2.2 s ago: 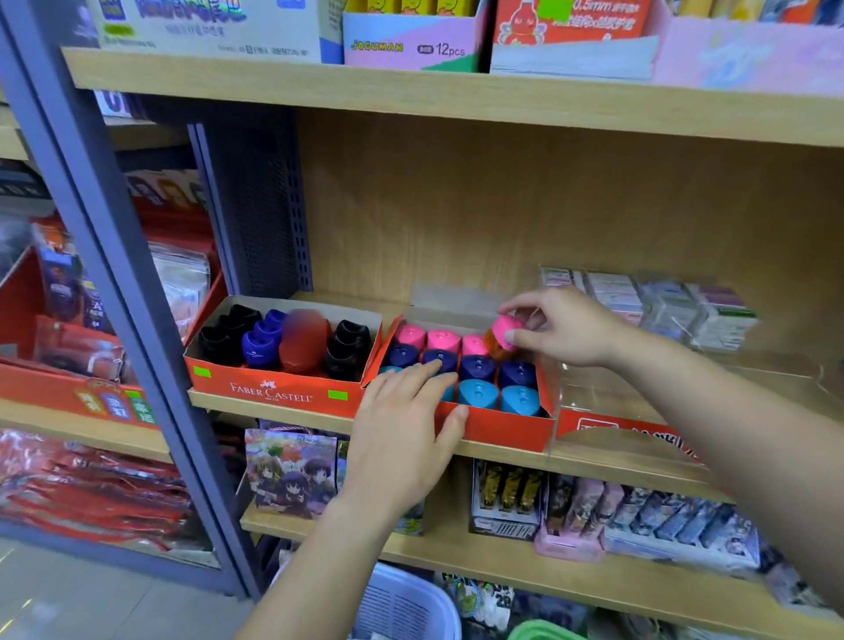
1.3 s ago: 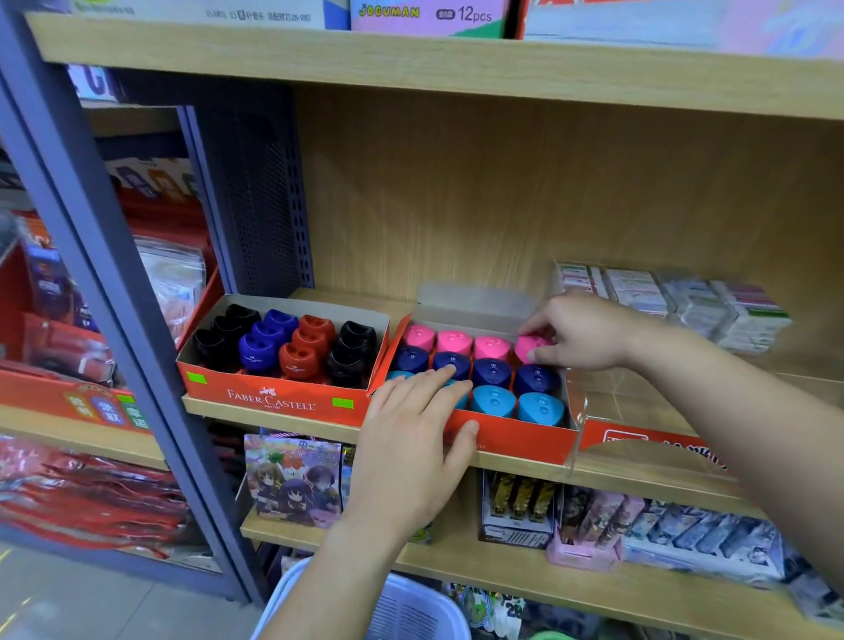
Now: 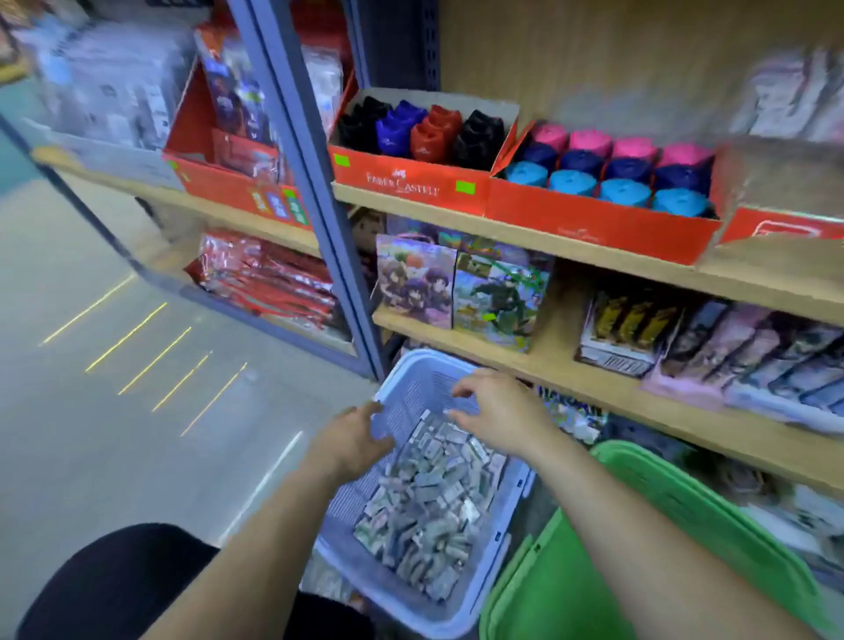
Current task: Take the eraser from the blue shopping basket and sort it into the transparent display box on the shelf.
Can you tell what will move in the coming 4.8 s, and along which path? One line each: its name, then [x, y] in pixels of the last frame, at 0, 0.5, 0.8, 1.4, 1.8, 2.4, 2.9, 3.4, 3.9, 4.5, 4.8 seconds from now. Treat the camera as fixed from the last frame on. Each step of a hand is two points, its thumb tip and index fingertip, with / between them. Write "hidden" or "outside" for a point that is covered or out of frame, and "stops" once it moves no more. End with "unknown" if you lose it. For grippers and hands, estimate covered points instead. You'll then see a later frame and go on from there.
handful of small erasers: hidden hidden hidden hidden [424, 465] [423, 462] [423, 471] [430, 464] [452, 421] [463, 427] [463, 421]
left hand: [393, 439]/[379, 407] [424, 494]/[393, 459] [424, 490]/[397, 460] [430, 456]/[411, 458] [427, 465]/[408, 457] [420, 471]/[413, 452] [422, 481]/[414, 469] [422, 480]/[416, 466] [439, 410]/[440, 406] [446, 404]/[461, 408] [447, 398]/[438, 395]
right hand: [448, 409]/[454, 397] [431, 475]/[454, 440] [438, 479]/[460, 447] [440, 453]/[454, 444] [435, 459]/[436, 450] [420, 457]/[424, 451] [427, 467]/[430, 465] [432, 449]/[443, 441] [470, 413]/[465, 408] [468, 423]/[479, 401] [472, 417]/[475, 396]

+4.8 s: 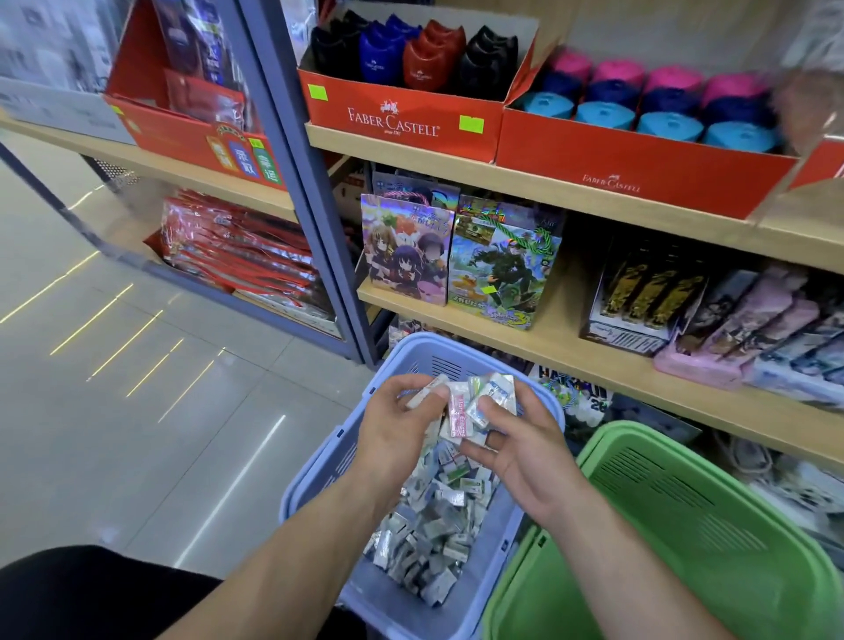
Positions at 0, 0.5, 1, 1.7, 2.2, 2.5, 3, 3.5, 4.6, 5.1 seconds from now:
handful of small erasers: [464, 406] [462, 408] [466, 409] [462, 410] [453, 414] [451, 415] [455, 415] [465, 415] [678, 362] outside
white eraser with blue label: hidden hidden hidden hidden [486, 412] [484, 417] [490, 410] [503, 407] [834, 371] outside
white eraser with green label: hidden hidden hidden hidden hidden hidden hidden hidden [724, 372] outside
white eraser with pink label: [458, 410] [457, 413] [455, 422] [453, 434] [439, 439] [437, 439] [447, 447] [451, 449] [648, 407] [798, 372]
left hand: [445, 380]/[435, 377] [444, 377]/[436, 380] [462, 395]/[444, 386] [460, 401]/[453, 385] [460, 394]/[433, 382] [464, 397]/[436, 382] [473, 403]/[447, 384] [479, 391]/[456, 383] [730, 345]/[682, 320] outside/[843, 243]
right hand: [475, 402]/[477, 378] [476, 404]/[479, 377] [478, 405]/[471, 391] [479, 399]/[483, 388] [474, 418]/[473, 398] [475, 421]/[474, 399] [482, 412]/[481, 401] [493, 412]/[496, 405] [822, 351]/[825, 327] outside

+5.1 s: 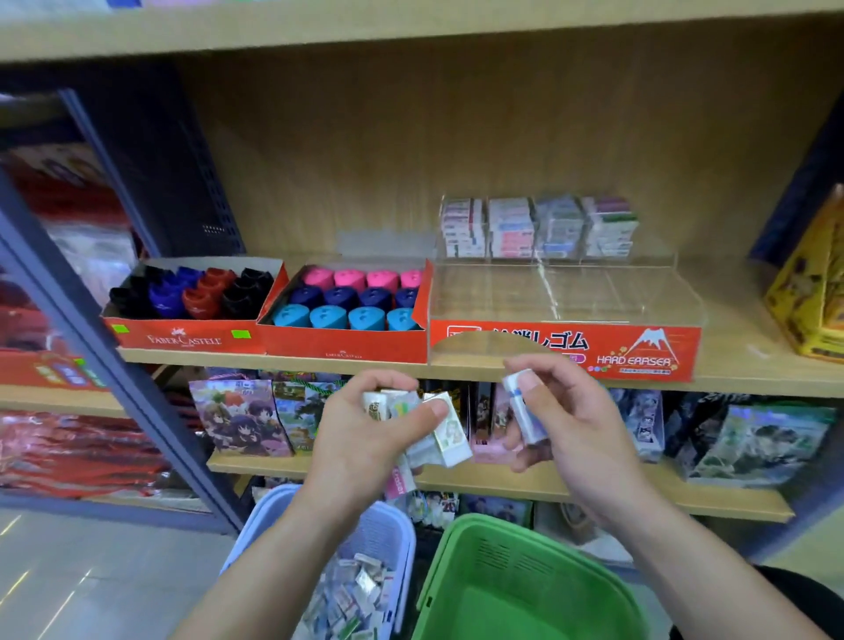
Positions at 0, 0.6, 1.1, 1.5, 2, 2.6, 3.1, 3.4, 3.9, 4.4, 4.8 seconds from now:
handful of small erasers: [415, 429] [359, 336] [349, 342] [342, 340] [329, 355] [365, 337] [375, 333] [375, 333] [337, 338] [358, 352] [357, 352]
white eraser with blue label: [526, 406] [460, 248] [456, 286] stops
white eraser with green label: [448, 430] [385, 327] [374, 336] [369, 328] [394, 332] [516, 239] [512, 286] stops
white eraser with blue label: hidden hidden hidden hidden hidden hidden hidden hidden [391, 324] [405, 324] [412, 323]
white eraser with pink label: [398, 479] [348, 377] [339, 385] [341, 381] [331, 395] [364, 376] [374, 370] [373, 371] [343, 372] [358, 391] [360, 393]
left hand: [447, 408]/[417, 391] [378, 309]/[356, 303] [370, 317]/[348, 309] [368, 310]/[350, 308] [354, 320]/[338, 317] [391, 307]/[369, 301] [404, 307]/[383, 300] [402, 302]/[383, 299] [364, 300]/[349, 300] [392, 319]/[371, 315] [392, 323]/[371, 313]
right hand: [517, 379]/[504, 365] [469, 241]/[471, 238] [460, 249]/[476, 274] [374, 334]/[371, 314] [404, 331]/[403, 311] [535, 229]/[529, 227] [523, 252]/[513, 257] [452, 285]/[444, 279] [392, 332]/[389, 303] [410, 305]/[405, 304] [420, 328]/[421, 302]

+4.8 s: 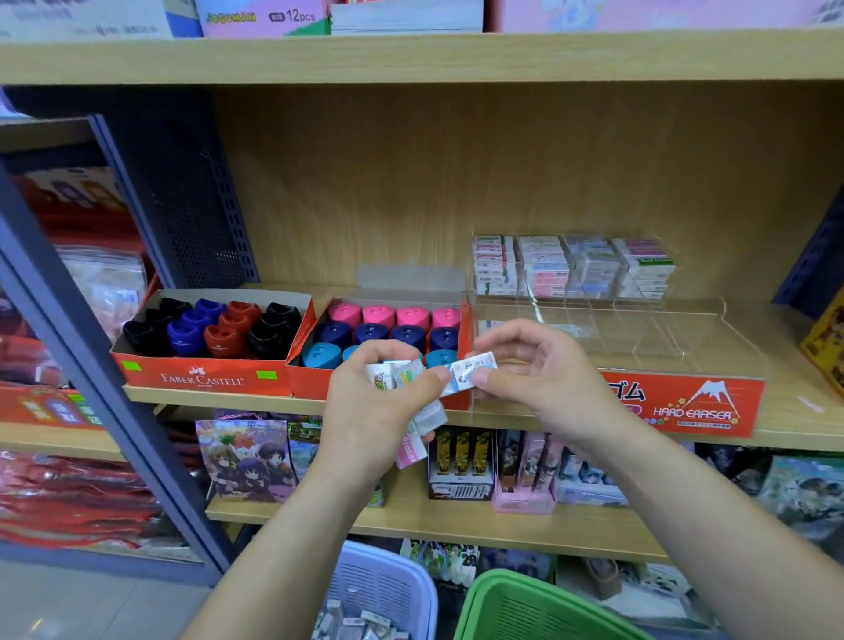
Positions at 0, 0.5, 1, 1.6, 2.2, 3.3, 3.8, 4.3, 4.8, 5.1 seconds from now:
handful of small erasers: [406, 402] [399, 392] [393, 370] [377, 385] [402, 397] [433, 366] [395, 355] [351, 355] [418, 369] [453, 369]
white eraser with blue label: [468, 372] [519, 282] [501, 319] stops
white eraser with blue label: hidden hidden hidden [410, 379] [445, 397] [498, 292] [500, 303] [501, 313] stops
white eraser with pink label: [410, 449] [403, 438] [400, 413] [381, 430] [402, 442] [440, 413] [409, 397] [413, 392] [567, 314] [614, 297]
left hand: [446, 371]/[420, 359] [436, 359]/[408, 350] [428, 334]/[400, 330] [416, 345]/[390, 347] [449, 367]/[420, 353] [475, 343]/[451, 330] [426, 318]/[404, 314] [384, 319]/[367, 321] [441, 354]/[430, 331] [467, 359]/[466, 334]
right hand: [475, 377]/[476, 348] [536, 279]/[532, 270] [514, 273]/[502, 273] [415, 387]/[407, 363] [448, 414]/[428, 359] [514, 279]/[510, 277] [491, 311]/[485, 314] [428, 388]/[414, 377] [589, 313]/[581, 294] [637, 284]/[629, 279]

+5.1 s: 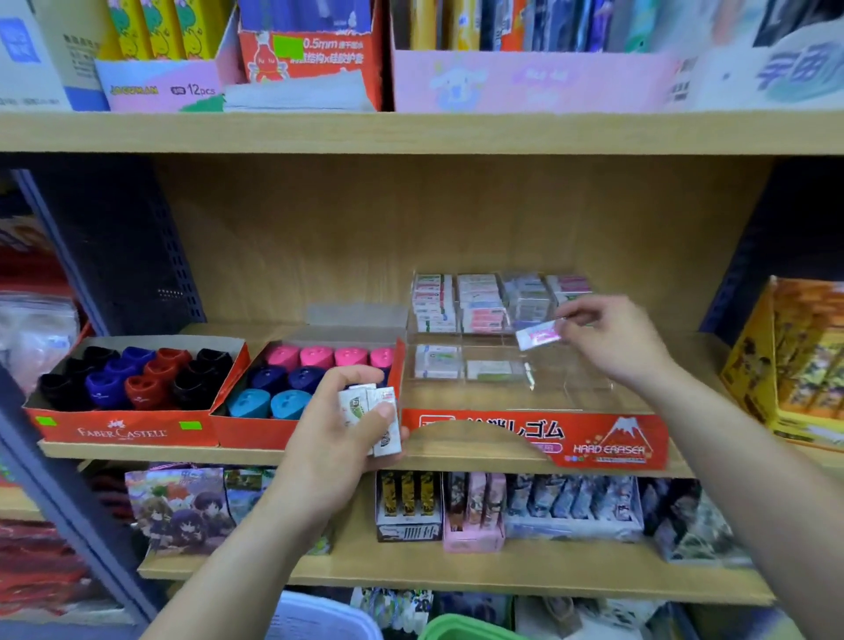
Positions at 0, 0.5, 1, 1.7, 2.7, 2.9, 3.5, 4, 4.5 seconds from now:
handful of small erasers: [371, 417] [392, 401] [423, 386] [393, 402] [473, 393] [482, 396] [464, 413] [469, 417] hidden
white eraser with pink label: [539, 335] [535, 357] [540, 362] [550, 370] stops
white printed eraser: hidden hidden [440, 388] [445, 409] [596, 371] stops
white printed eraser: hidden hidden hidden hidden hidden hidden hidden [488, 401] [578, 382]
white printed eraser: hidden hidden hidden hidden hidden hidden hidden [452, 423] [491, 400]
left hand: [385, 406]/[384, 381] [412, 389]/[406, 365] [454, 375]/[435, 348] [429, 399]/[414, 371] [504, 397]/[485, 369] [516, 406]/[500, 382] [475, 426]/[481, 401] [483, 430]/[474, 404] [501, 405]/[502, 377]
right hand: [558, 324]/[550, 319] [546, 331]/[537, 340] [464, 379]/[455, 350] [448, 406]/[435, 372] [607, 323]/[599, 315] [559, 349]/[548, 345] [483, 403]/[478, 393] [501, 385]/[477, 372] [579, 372]/[570, 342]

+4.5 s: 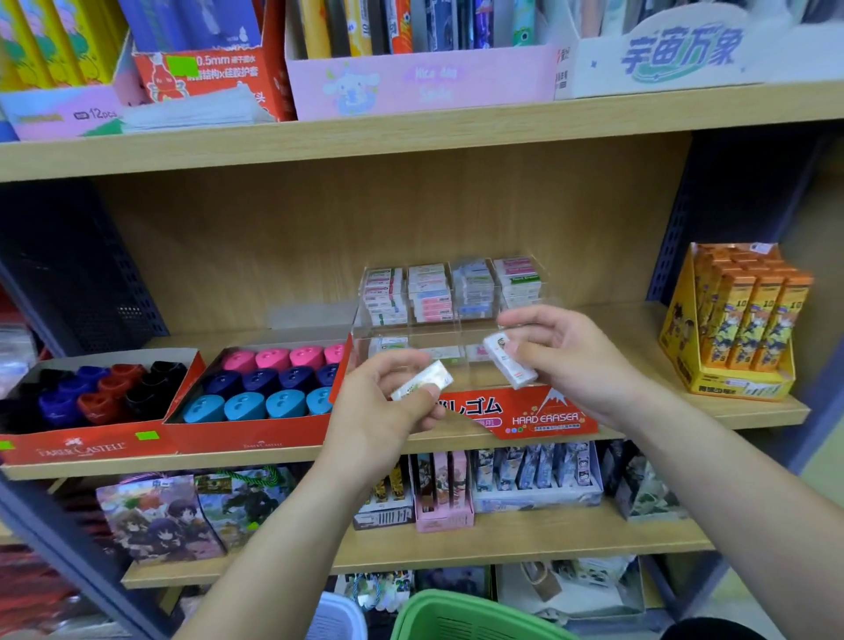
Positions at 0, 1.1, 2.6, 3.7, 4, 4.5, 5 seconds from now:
white printed eraser: [509, 359] [525, 316] [530, 334] [530, 334] [530, 334] hidden hidden
white printed eraser: [422, 383] [423, 349] [540, 295] [500, 312] [497, 338] hidden hidden
left hand: [431, 387]/[432, 360] [432, 358]/[421, 332] [436, 352]/[434, 326] [401, 382]/[398, 345] [232, 569]/[228, 544] outside outside
right hand: [506, 350]/[497, 322] [525, 307]/[524, 299] [550, 282]/[544, 276] [470, 318]/[477, 303] [294, 494]/[304, 468] outside outside

